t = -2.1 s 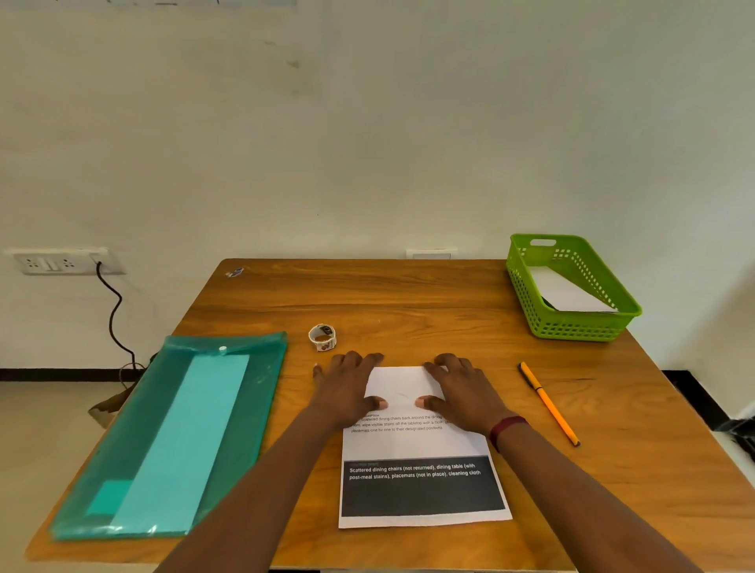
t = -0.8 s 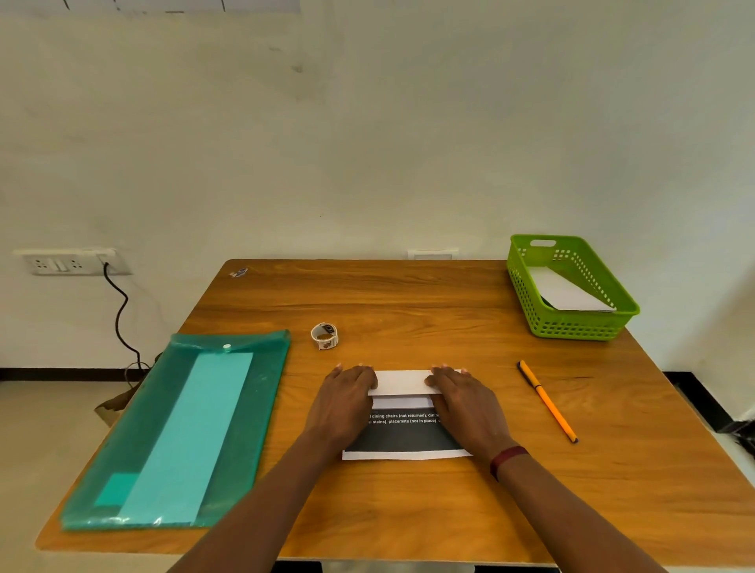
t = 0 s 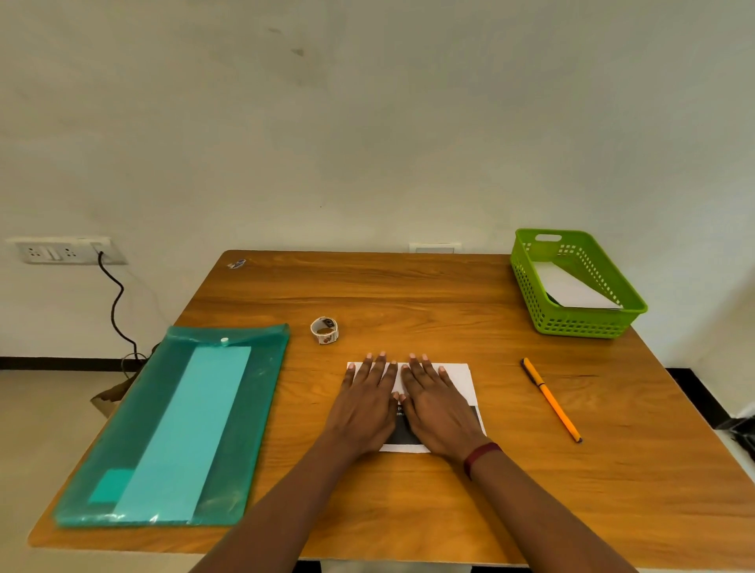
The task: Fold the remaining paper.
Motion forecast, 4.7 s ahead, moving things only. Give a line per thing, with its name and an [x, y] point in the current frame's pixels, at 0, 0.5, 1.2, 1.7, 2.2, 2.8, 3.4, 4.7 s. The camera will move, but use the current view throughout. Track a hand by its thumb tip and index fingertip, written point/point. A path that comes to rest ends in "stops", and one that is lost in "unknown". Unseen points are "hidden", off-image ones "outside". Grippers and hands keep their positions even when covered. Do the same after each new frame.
printed sheet of paper: [413, 405] [401, 404] [411, 405] [410, 403] [404, 391] stops
left hand: [394, 391]/[390, 359] [390, 391]/[367, 353] [387, 397]/[375, 346] [385, 392]/[381, 349] [366, 371]/[371, 362] [371, 406]/[375, 377] [393, 393]/[387, 360] [392, 393]/[372, 354]
right hand: [403, 393]/[405, 361] [414, 398]/[428, 357] [424, 402]/[427, 355] [423, 400]/[426, 345] [443, 376]/[432, 366] [421, 408]/[425, 370] [399, 396]/[402, 363] [407, 399]/[433, 357]

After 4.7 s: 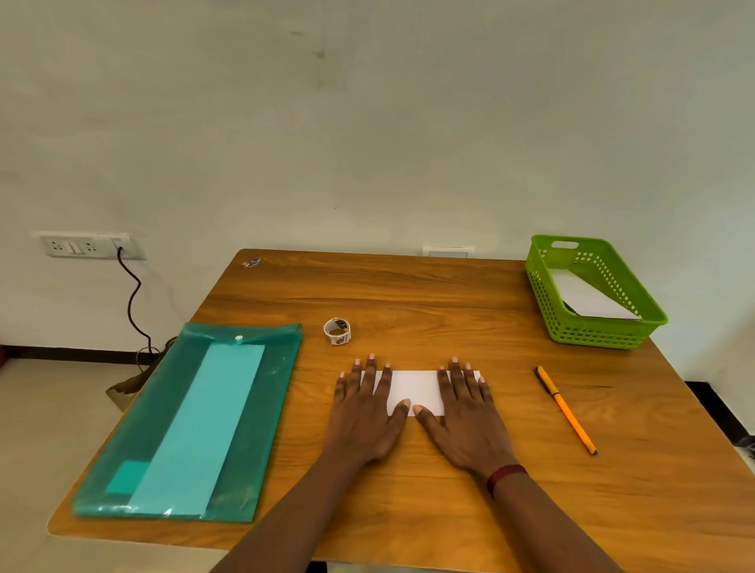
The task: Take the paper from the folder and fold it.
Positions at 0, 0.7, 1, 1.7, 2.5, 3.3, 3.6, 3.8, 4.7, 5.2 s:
white envelope: [201, 423] [201, 423] [201, 423] [201, 423] [195, 378] [159, 306] [148, 302] [160, 296] [342, 353] [370, 380]
teal plastic folder: [195, 418] [204, 425] [203, 427] [203, 423] [203, 422] [214, 422] [214, 422] [209, 426] [191, 419] [191, 419]
left hand: [404, 397]/[384, 357] [204, 372]/[183, 346] [180, 381]/[159, 368] [171, 379]/[153, 365] [178, 380]/[170, 359] [190, 384]/[184, 368] [189, 383]/[176, 364] [171, 369]/[156, 346] [382, 395]/[382, 316] [388, 409]/[408, 336]
right hand: [420, 404]/[446, 362] [276, 375]/[269, 357] [254, 347]/[249, 337] [263, 324]/[252, 326] [244, 308]/[242, 309] [230, 279]/[213, 262] [256, 264]/[245, 251] [276, 258]/[274, 249] [421, 346]/[421, 342] [438, 376]/[459, 351]

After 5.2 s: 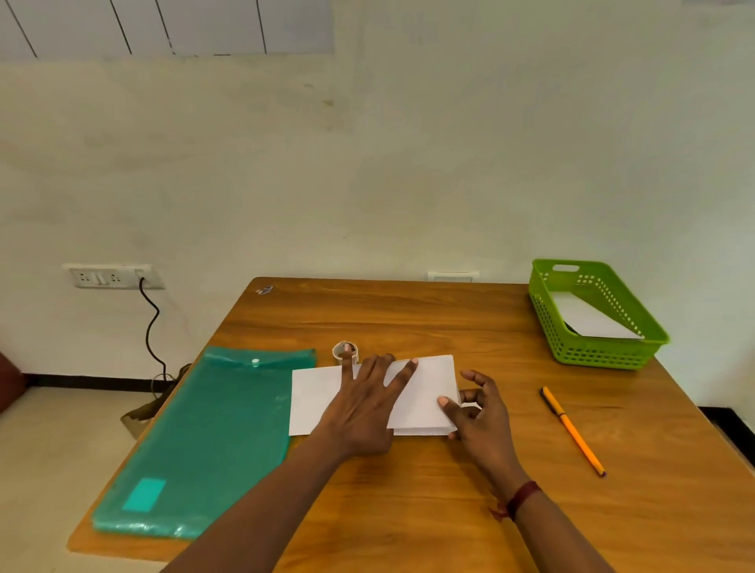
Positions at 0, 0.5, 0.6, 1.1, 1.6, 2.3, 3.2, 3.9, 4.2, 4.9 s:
printed sheet of paper: [422, 432] [422, 432] [422, 432] [422, 432] [422, 432] [422, 432] [422, 432] [426, 414] [476, 390] [480, 391]
white envelope: [375, 397] [377, 392] [376, 397] [369, 376] [371, 368] [375, 369] [364, 369] [354, 357] [341, 361] [351, 366]
left hand: [395, 429]/[413, 357] [383, 415]/[407, 361] [381, 401]/[405, 364] [415, 417]/[409, 332] [404, 404]/[393, 328] [389, 406]/[383, 335] [339, 410]/[344, 334] [343, 392]/[337, 318] [334, 395]/[329, 323] [342, 398]/[337, 326]
right hand: [442, 396]/[462, 372] [455, 405]/[445, 382] [454, 396]/[448, 384] [441, 369]/[434, 366] [431, 372]/[422, 363] [440, 362]/[439, 371] [448, 365]/[446, 377] [441, 417]/[447, 383] [506, 385]/[507, 374] [504, 371]/[494, 367]

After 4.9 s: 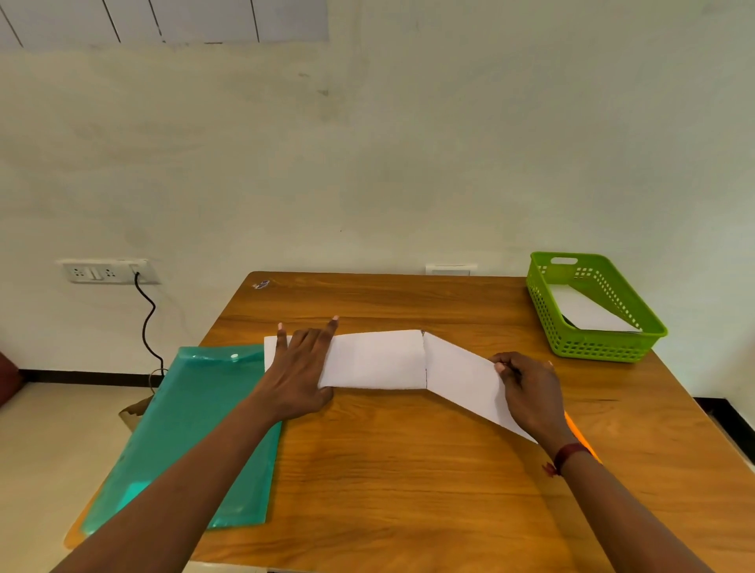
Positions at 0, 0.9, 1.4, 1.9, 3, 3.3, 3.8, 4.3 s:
printed sheet of paper: [478, 385] [464, 387] [467, 393] [471, 360] hidden hidden hidden hidden
white envelope: [348, 362] [361, 385] [372, 382] [370, 367] [400, 355] [417, 364] [415, 359] [421, 365]
left hand: [339, 393]/[334, 321] [369, 417]/[365, 344] [382, 414]/[374, 339] [382, 404]/[369, 329] [418, 392]/[390, 315] [436, 376]/[405, 331] [430, 287]/[426, 276] [427, 281]/[430, 282]
right hand: [501, 365]/[492, 361] [472, 357]/[469, 350] [461, 357]/[456, 352] [496, 364]/[499, 360] [472, 344]/[465, 339] [471, 323]/[482, 296] [455, 293]/[455, 274] [454, 284]/[456, 270]

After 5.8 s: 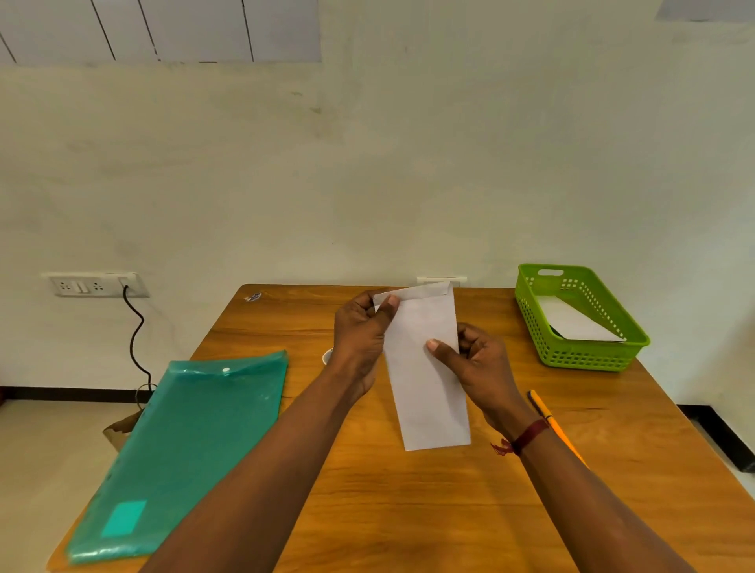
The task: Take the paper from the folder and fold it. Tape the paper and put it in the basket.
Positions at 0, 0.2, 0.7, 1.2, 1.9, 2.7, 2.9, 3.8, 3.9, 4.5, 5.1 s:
white envelope: [423, 365] [429, 355] [432, 383] [410, 408] [413, 414] stops
small tape roll: [328, 357] [328, 357] [328, 357] [328, 357] [328, 357] [328, 357] [328, 357] [347, 359] [360, 358] [407, 388] [410, 394]
left hand: [395, 297]/[398, 295] [388, 305]/[389, 298] [355, 355]/[368, 358] [344, 395]/[339, 389] [380, 422]/[380, 386] [395, 420]/[386, 385] [396, 422]/[386, 390] [343, 372]/[343, 357] [358, 369]/[352, 360] [410, 406]/[410, 398] [415, 413]/[412, 404]
right hand: [432, 344]/[434, 327] [443, 353]/[440, 343] [443, 404]/[426, 377] [402, 438]/[405, 402] [406, 423]/[407, 394] [424, 424]/[446, 384] [424, 422]/[447, 384] [431, 423]/[444, 401] [432, 423]/[443, 402] [421, 407]/[422, 389] [425, 412]/[424, 399]

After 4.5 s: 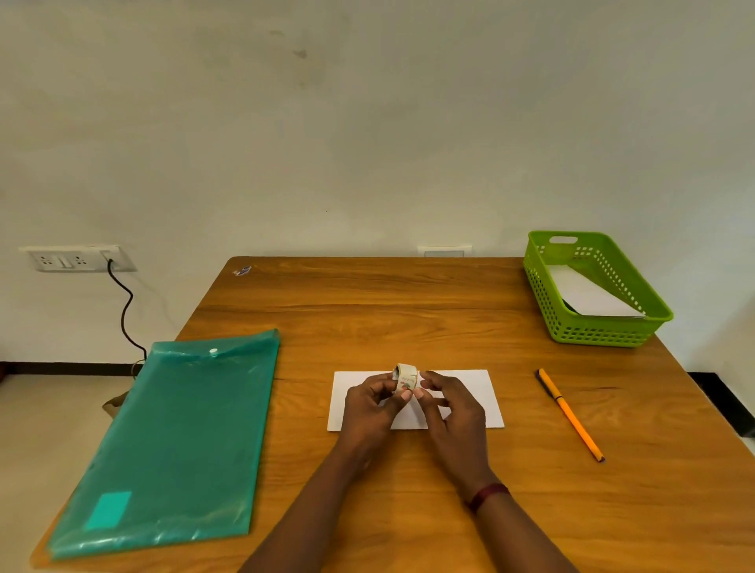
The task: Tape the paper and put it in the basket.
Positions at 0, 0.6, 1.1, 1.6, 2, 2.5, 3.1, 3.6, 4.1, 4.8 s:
small tape roll: [406, 378] [409, 384] [415, 386] stops
left hand: [409, 389]/[410, 381] [415, 397]/[412, 387] [420, 398]/[418, 392] [420, 400]/[417, 393] [422, 400]/[418, 398] [419, 399]/[416, 396] [420, 398]/[417, 395] [420, 403]/[422, 394] [417, 398]/[416, 394] [414, 396]/[413, 393]
right hand: [421, 392]/[423, 372] [425, 396]/[425, 382] [432, 394]/[430, 391] [429, 393]/[430, 390] [433, 395]/[432, 395] [433, 395]/[430, 395] [430, 394]/[429, 386] [438, 394]/[436, 389] [441, 396]/[433, 392] [434, 397]/[428, 394]

